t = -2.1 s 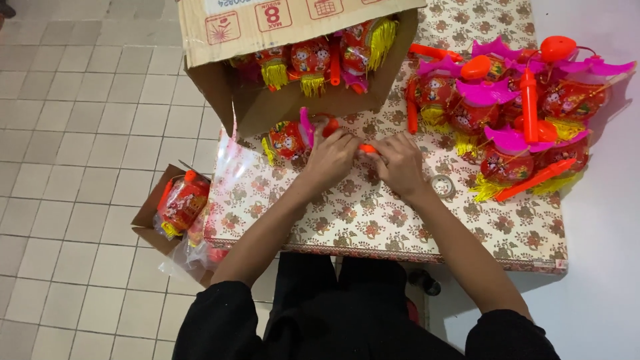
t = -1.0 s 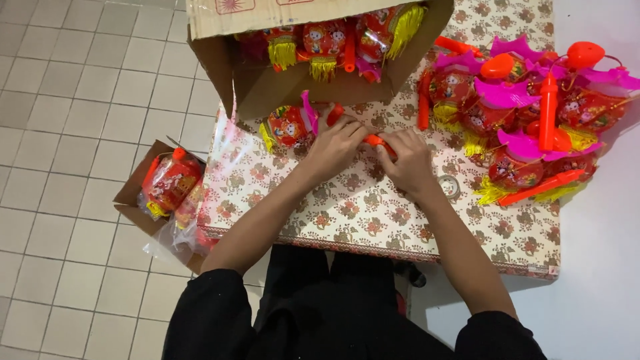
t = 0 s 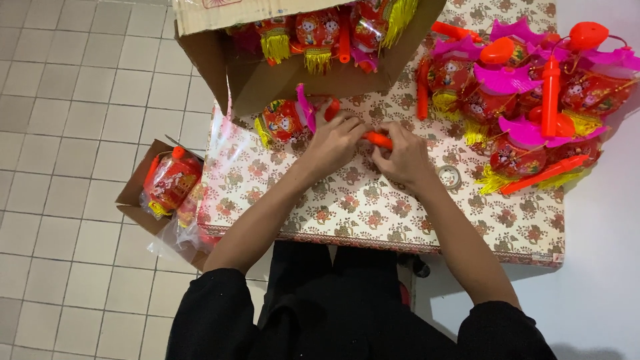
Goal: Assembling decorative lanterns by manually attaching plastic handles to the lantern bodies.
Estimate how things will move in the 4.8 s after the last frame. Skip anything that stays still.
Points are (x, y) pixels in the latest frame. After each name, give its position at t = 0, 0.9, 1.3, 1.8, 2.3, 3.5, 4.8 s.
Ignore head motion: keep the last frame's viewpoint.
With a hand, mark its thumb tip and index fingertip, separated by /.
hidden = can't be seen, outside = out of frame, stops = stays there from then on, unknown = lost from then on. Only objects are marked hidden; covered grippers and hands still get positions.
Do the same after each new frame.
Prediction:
orange plastic handle tube: (383, 141) (380, 136) (375, 138) (380, 139) (399, 132) (467, 182) (513, 183)
left hand: (366, 140)/(364, 132) (366, 137)/(361, 131) (363, 132)/(358, 131) (371, 136)/(363, 129) (367, 129)/(360, 123) (376, 159)/(376, 147) (369, 151)/(380, 144)
right hand: (373, 149)/(378, 132) (370, 138)/(372, 131) (367, 141)/(371, 130) (372, 140)/(377, 132) (388, 127)/(398, 119) (453, 181)/(458, 170) (472, 172)/(480, 168)

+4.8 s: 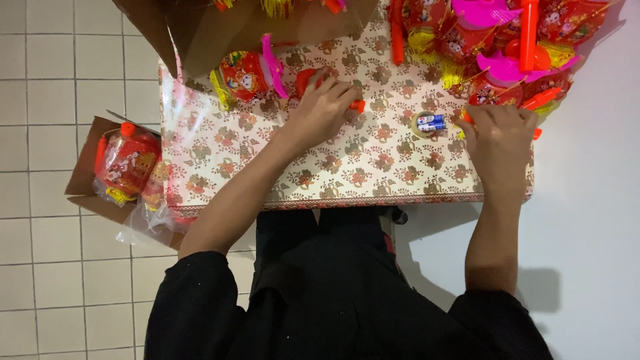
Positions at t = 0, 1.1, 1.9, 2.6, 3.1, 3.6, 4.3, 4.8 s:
orange plastic handle tube: (498, 124) (358, 83) (358, 89) (369, 92) (369, 87) (370, 80) stops
left hand: (349, 105)/(361, 96) (345, 88)/(346, 77) (349, 94)/(354, 83) (349, 96)/(350, 84) (347, 90)/(347, 76) (335, 76)/(341, 70) (343, 83)/(345, 70) (342, 82)/(343, 71)
right hand: (457, 117)/(465, 112) (352, 89)/(356, 77) (352, 95)/(356, 78) (354, 94)/(360, 78) (363, 87)/(364, 78) (381, 73)/(377, 66) (404, 51)/(394, 90) (405, 56)/(394, 89)

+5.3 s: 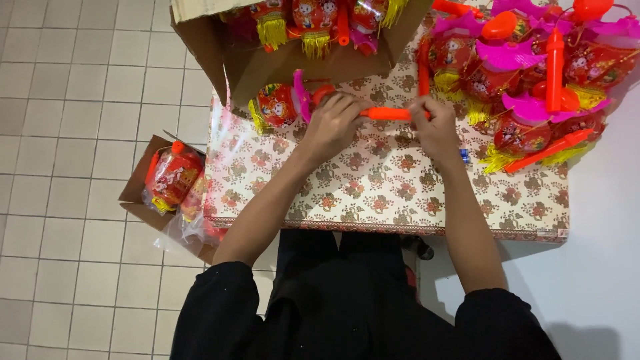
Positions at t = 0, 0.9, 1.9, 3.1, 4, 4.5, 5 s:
red lantern with pink roof and yellow tassel: (280, 104) (283, 105) (286, 106) (309, 109) (331, 109) (336, 129) (342, 122)
orange plastic handle tube: (394, 114) (389, 130) (391, 129) (447, 139) (442, 139) stops
left hand: (369, 118)/(370, 108) (387, 137)/(381, 128) (366, 117)/(368, 116) (357, 139)/(348, 88) (363, 143)/(356, 96) (358, 116)/(357, 110) (346, 157)/(353, 106)
right hand: (409, 104)/(404, 115) (402, 112)/(404, 128) (379, 137)/(382, 120) (391, 120)/(393, 122) (377, 127)/(393, 90) (363, 141)/(370, 128) (367, 129)/(370, 123)

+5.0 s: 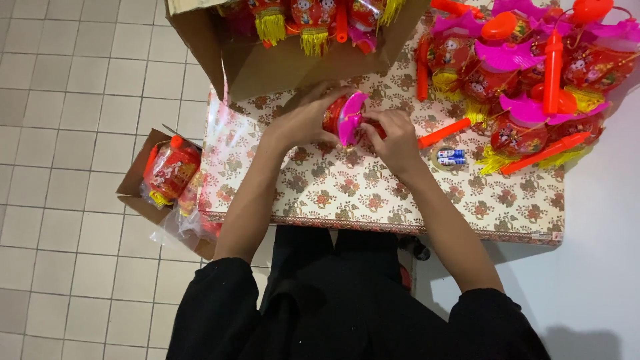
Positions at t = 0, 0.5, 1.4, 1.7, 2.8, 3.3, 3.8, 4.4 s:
red lantern with pink roof and yellow tassel: (338, 118) (342, 117) (337, 113) (323, 95) (360, 109) (347, 100) (374, 113) (357, 105)
orange plastic handle tube: (441, 134) (441, 134) (441, 134) (417, 128) (387, 129) (397, 110) (425, 98) (399, 97)
left hand: (340, 153)/(349, 102) (344, 147)/(349, 105) (341, 134)/(341, 95) (336, 113)/(324, 82) (343, 108)/(350, 78) (318, 94)/(335, 87) (360, 113)/(363, 94) (329, 90)/(340, 86)
right hand: (363, 125)/(366, 119) (363, 124)/(364, 122) (363, 128)/(368, 119) (412, 123)/(406, 108) (377, 133)/(394, 113) (383, 119)/(393, 123) (380, 125)/(396, 116) (378, 116)/(385, 119)

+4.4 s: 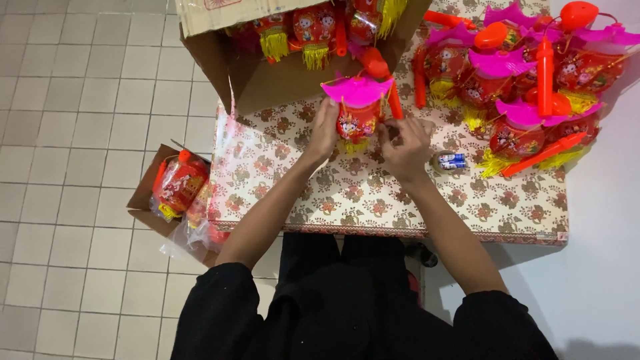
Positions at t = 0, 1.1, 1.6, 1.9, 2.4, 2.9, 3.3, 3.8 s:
red lantern with pink roof and yellow tassel: (357, 114) (349, 114) (350, 111) (343, 107) (349, 106) (364, 113) (348, 101) (353, 104)
orange plastic handle tube: (395, 103) (393, 103) (390, 106) (379, 99) (379, 106) hidden hidden hidden
left hand: (330, 101)/(340, 96) (322, 103)/(330, 86) (318, 107)/(330, 88) (306, 101)/(320, 84) (322, 97)/(327, 84) (337, 109)/(336, 88) (319, 98)/(332, 84) (342, 114)/(341, 87)
right hand: (378, 124)/(385, 126) (379, 125)/(379, 132) (361, 143)/(360, 151) (356, 145)/(357, 149) (366, 143)/(366, 149) (367, 142)/(364, 149) (354, 150)/(352, 141) (355, 148)/(358, 164)

